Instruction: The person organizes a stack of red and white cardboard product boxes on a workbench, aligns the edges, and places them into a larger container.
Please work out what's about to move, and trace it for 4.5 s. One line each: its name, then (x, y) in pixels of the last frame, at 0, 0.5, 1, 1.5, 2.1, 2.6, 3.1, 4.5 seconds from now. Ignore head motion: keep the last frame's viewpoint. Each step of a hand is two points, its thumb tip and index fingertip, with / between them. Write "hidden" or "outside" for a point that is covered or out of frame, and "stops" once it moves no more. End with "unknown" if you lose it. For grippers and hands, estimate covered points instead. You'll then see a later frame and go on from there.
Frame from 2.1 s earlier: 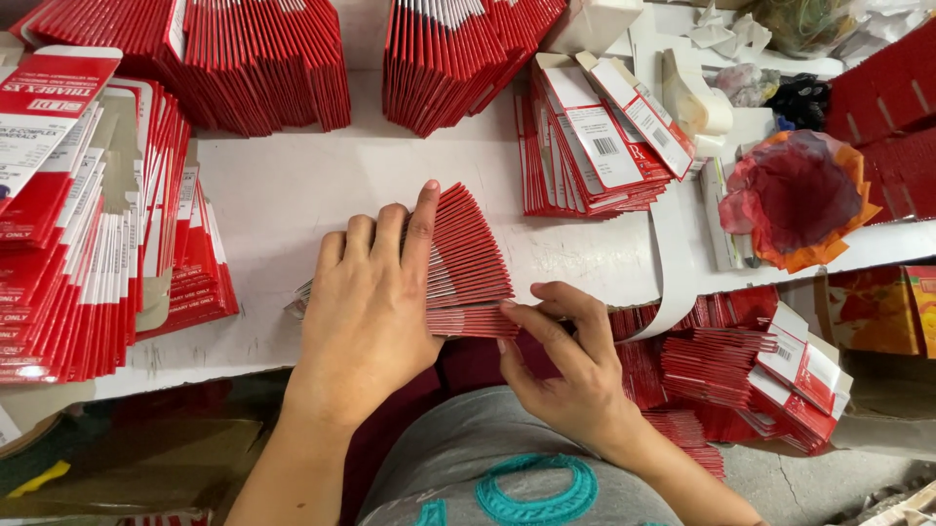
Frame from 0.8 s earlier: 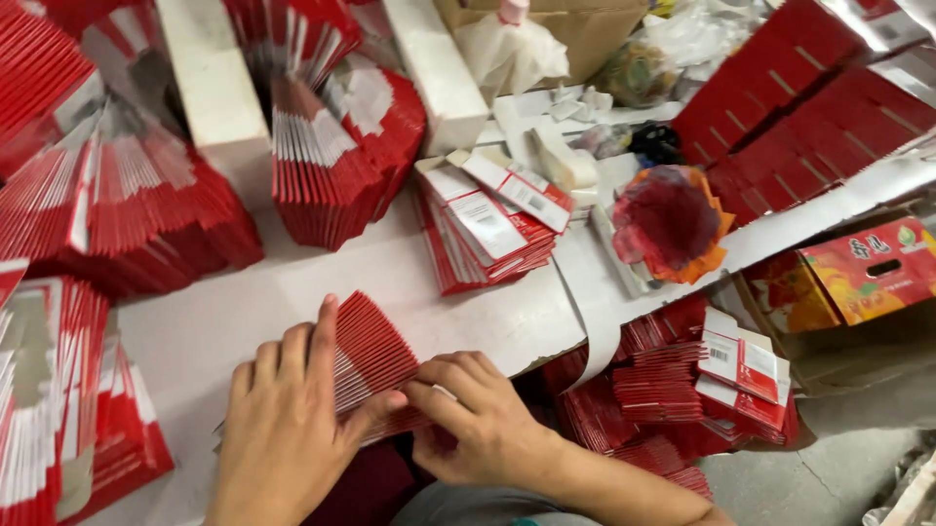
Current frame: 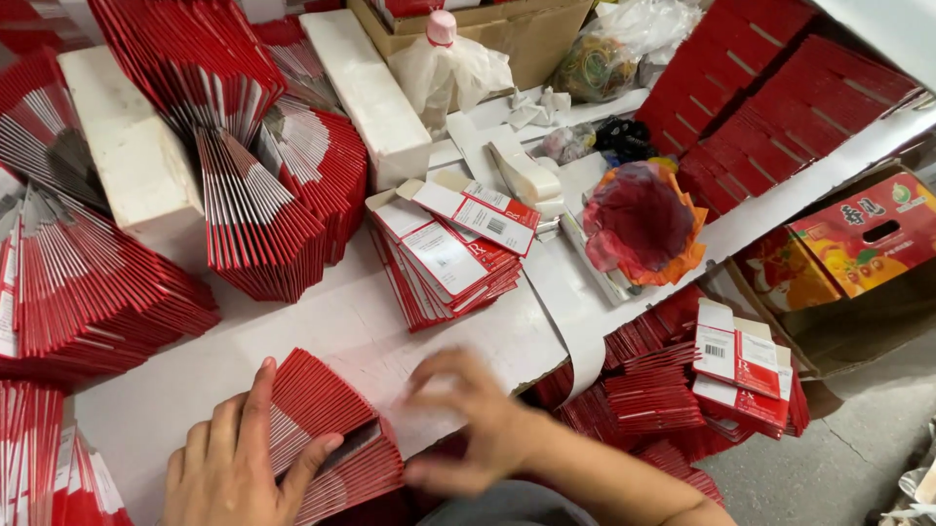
fanned stack of flat red and white cartons: (300, 409) (301, 412) (300, 409) (294, 413) (286, 402) (289, 419) (280, 421) (281, 406)
bundle of flat red and white cartons: (348, 478) (348, 478) (348, 478) (348, 478) (347, 463) (413, 461) (440, 250) (403, 234)
left hand: (329, 440)/(267, 360) (331, 440)/(269, 362) (333, 437)/(272, 360) (334, 435)/(263, 357) (334, 427)/(251, 356) (329, 444)/(259, 363) (321, 443)/(247, 366) (313, 418)/(241, 362)
right hand: (418, 448)/(422, 379) (501, 237)/(495, 215) (450, 296)/(473, 246) outside/(383, 435) (374, 483)/(386, 404) (457, 430)/(437, 391) (417, 224)/(396, 200) (371, 427)/(372, 419)

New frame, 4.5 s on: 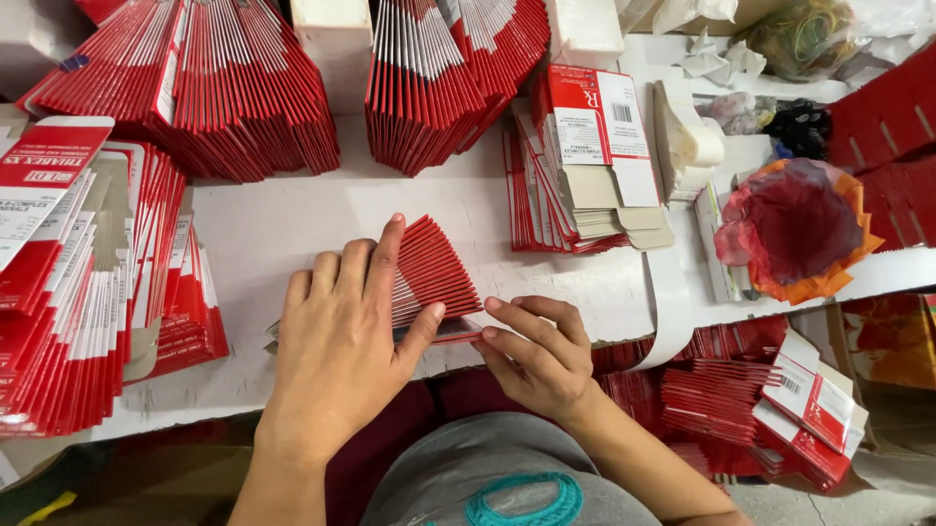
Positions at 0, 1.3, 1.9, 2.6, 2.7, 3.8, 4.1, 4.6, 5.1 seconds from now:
fanned stack of flat red and white cartons: (414, 282) (419, 281) (417, 280) (417, 276) (418, 276) (418, 266) (429, 269) stops
bundle of flat red and white cartons: (456, 332) (447, 332) (450, 330) (446, 339) (448, 339) (450, 338) (453, 350) (603, 310) (644, 166)
left hand: (441, 307)/(388, 222) (431, 303)/(393, 222) (432, 305)/(391, 222) (417, 293)/(394, 223) (418, 293)/(394, 223) (414, 297)/(396, 223) (422, 297)/(409, 220) (422, 299)/(413, 226) (427, 303)/(419, 230)
right hand: (477, 335)/(492, 331) (478, 348)/(464, 306) (479, 341)/(464, 309) (477, 354)/(473, 326) (477, 355)/(474, 326) (477, 363)/(461, 294) (478, 369)/(475, 318) (684, 333)/(679, 274) (687, 196)/(709, 166)

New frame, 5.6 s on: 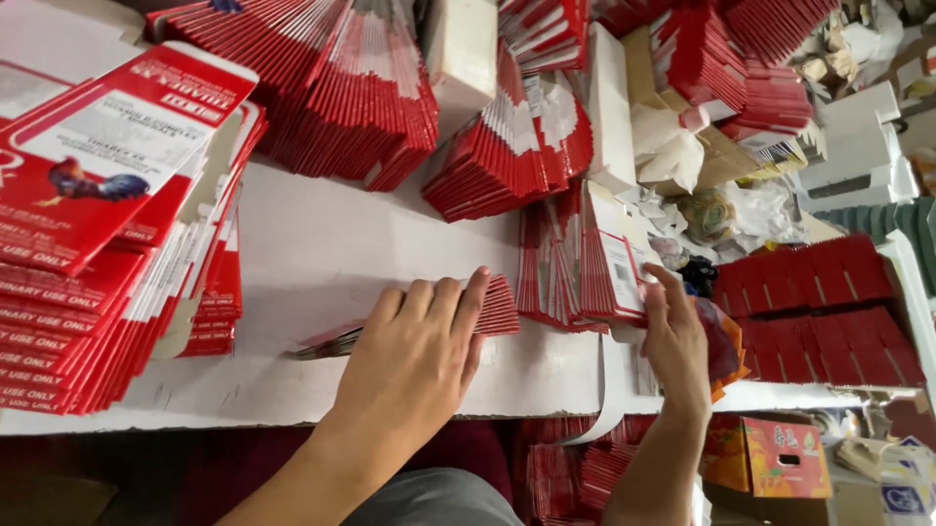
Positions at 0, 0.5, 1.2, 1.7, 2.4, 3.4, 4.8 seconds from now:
fanned stack of flat red and white cartons: (424, 317) (412, 311) (409, 314) (411, 317) (453, 313) outside hidden
right hand: (655, 290)/(652, 270) (538, 336)/(546, 302) (533, 322)/(559, 280) (545, 311)/(583, 254) (505, 366)/(562, 279) (323, 379)/(316, 306) (648, 343)/(695, 334)

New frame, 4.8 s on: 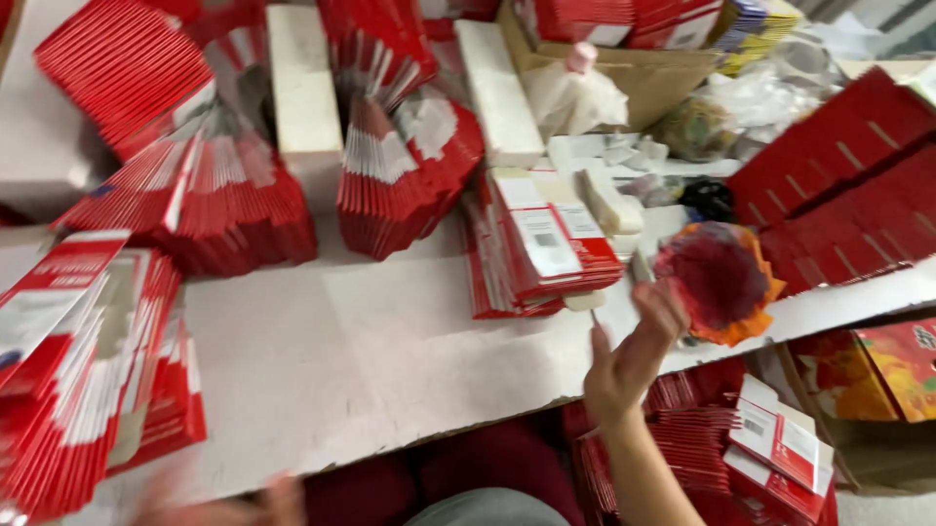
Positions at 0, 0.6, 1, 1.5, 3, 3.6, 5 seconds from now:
thick stack of flat red and white cartons: (534, 248) (529, 257) (407, 419) (338, 454) (407, 357) (406, 348) (399, 366)
right hand: (592, 322)/(635, 292) (576, 273)/(562, 257) (449, 454)/(456, 380) (399, 384)/(420, 296) (501, 292)/(465, 263) (492, 306)/(455, 281) (507, 331)/(465, 322)

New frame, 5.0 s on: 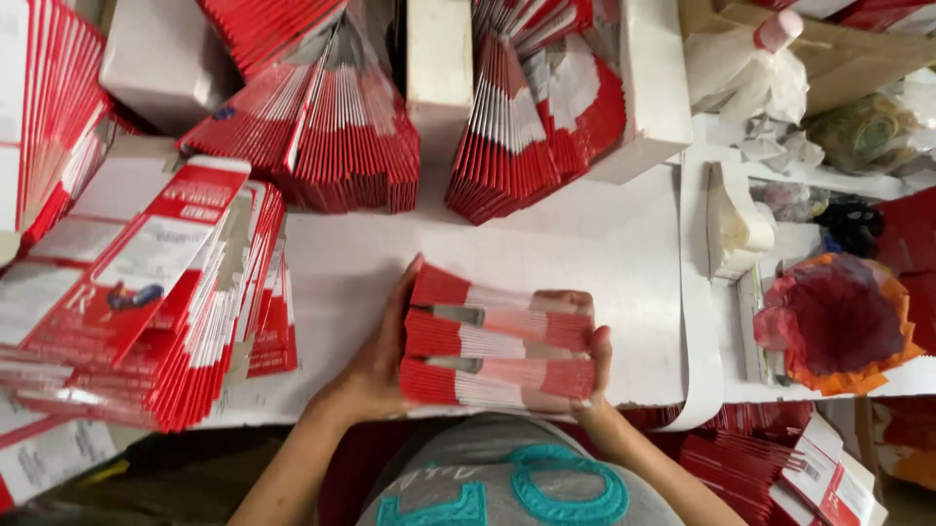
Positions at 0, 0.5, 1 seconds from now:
right hand: (613, 340)/(564, 308) (603, 298)/(580, 267) (435, 302)/(431, 287)

